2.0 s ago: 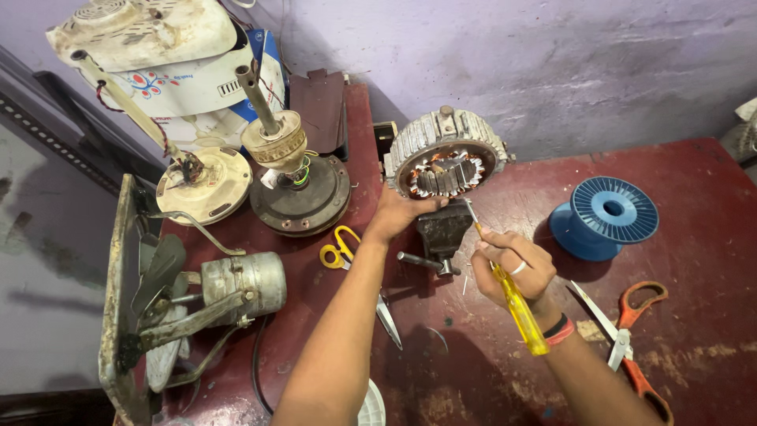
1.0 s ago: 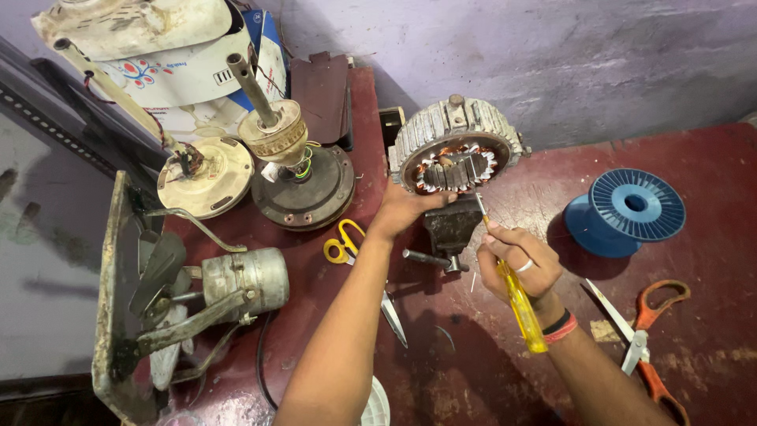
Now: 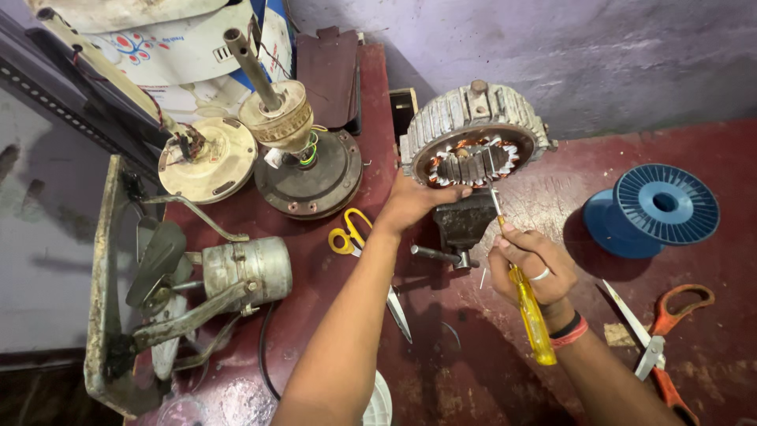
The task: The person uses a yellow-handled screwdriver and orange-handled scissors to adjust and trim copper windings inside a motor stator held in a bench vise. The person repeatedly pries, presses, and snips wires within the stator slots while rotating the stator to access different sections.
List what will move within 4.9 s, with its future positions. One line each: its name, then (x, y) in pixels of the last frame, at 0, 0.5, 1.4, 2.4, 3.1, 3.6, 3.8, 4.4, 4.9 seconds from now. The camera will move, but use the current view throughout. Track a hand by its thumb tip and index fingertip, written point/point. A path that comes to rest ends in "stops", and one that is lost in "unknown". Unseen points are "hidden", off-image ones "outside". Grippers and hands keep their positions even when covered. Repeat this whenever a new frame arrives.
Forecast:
yellow-handled screwdriver: (517, 276) (511, 274) (555, 360) (545, 358) stops
left hand: (466, 196)/(458, 153) (465, 195)/(453, 147) (523, 199)/(525, 229) (508, 230)/(519, 242) (516, 307)/(520, 308) (509, 309)/(510, 295) (505, 269)/(502, 254) (504, 247)/(535, 231) (499, 201)/(509, 198)
right hand: (498, 237)/(504, 246) (495, 235)/(499, 239) (550, 343)/(561, 341) (548, 118)/(510, 110) (494, 187)/(493, 145) (488, 190)/(491, 143) (486, 188)/(486, 138) (555, 246)/(554, 236) (462, 323)/(457, 314)

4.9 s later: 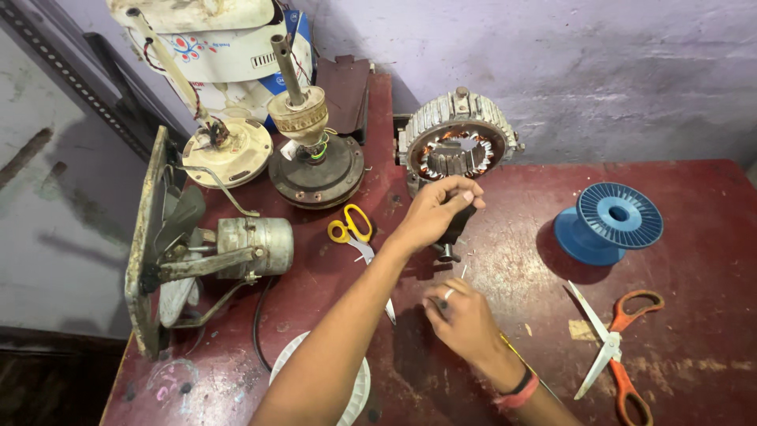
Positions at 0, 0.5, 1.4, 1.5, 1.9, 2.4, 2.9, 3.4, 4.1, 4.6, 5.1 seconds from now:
orange-handled scissors: (612, 342) (610, 337) (535, 194) (538, 190) (581, 189) (521, 186) (577, 179) (512, 187) (586, 205) (497, 234) (565, 218)
left hand: (470, 195)/(478, 194) (467, 200)/(474, 200) (498, 230)/(501, 198) (506, 223)/(505, 200) (517, 204)/(522, 195) (478, 195)/(484, 186) (462, 194)/(468, 198) (463, 209)/(463, 213) (466, 197)/(469, 201) (478, 204)/(475, 206) (471, 204)/(472, 210)
right hand: (434, 300)/(430, 292) (585, 329)/(632, 343) (519, 186)/(527, 163) (526, 182)/(533, 160) (577, 171)/(581, 150) (486, 187)/(513, 168) (552, 166)/(567, 161) (464, 220)/(505, 160) (565, 185)/(588, 177) (488, 199)/(488, 206) (549, 196)/(565, 197)

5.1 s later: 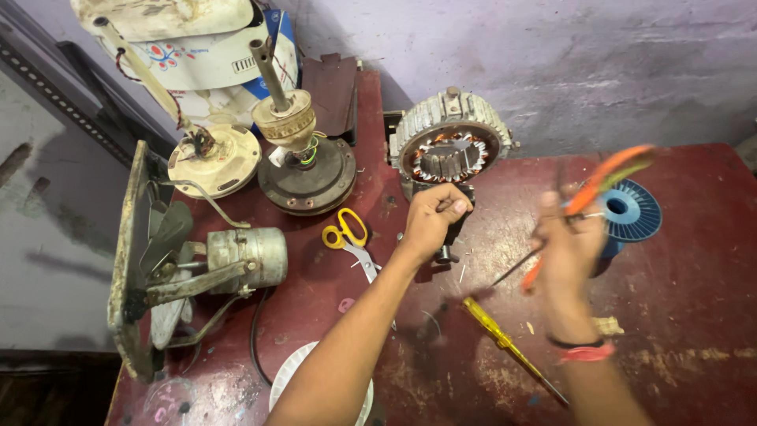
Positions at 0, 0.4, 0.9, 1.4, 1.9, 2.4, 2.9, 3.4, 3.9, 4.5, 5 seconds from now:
orange-handled scissors: (563, 219) (537, 183) (502, 193) (561, 223) (478, 241) (556, 192) (494, 189) (525, 229) (499, 233) (504, 205) (517, 234)
right hand: (544, 194)/(560, 193) (492, 217)/(518, 167) (460, 232)/(484, 170) (530, 207)/(556, 198) (474, 200)/(465, 215) (496, 212)/(546, 163) (461, 223)/(487, 171) (491, 219)/(527, 203) (479, 210)/(489, 211) (457, 209)/(493, 176) (505, 210)/(517, 216)

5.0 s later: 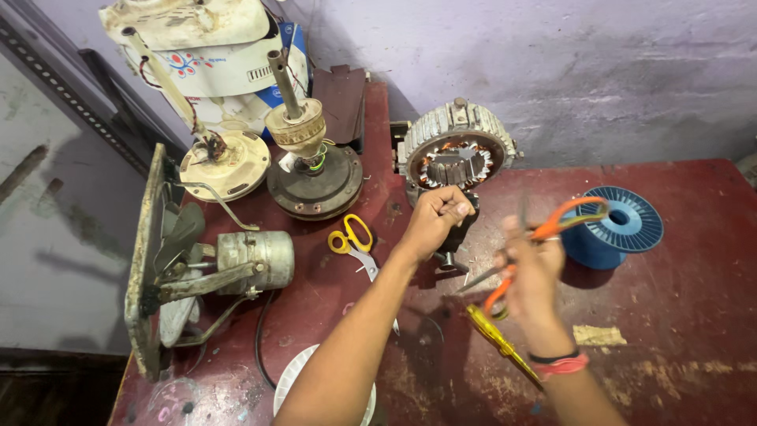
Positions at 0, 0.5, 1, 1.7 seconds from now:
orange-handled scissors: (525, 243) (542, 236) (516, 214) (552, 240)
right hand: (514, 219)/(526, 226) (531, 211)/(536, 222) (471, 220)/(505, 187) (536, 222)/(539, 221)

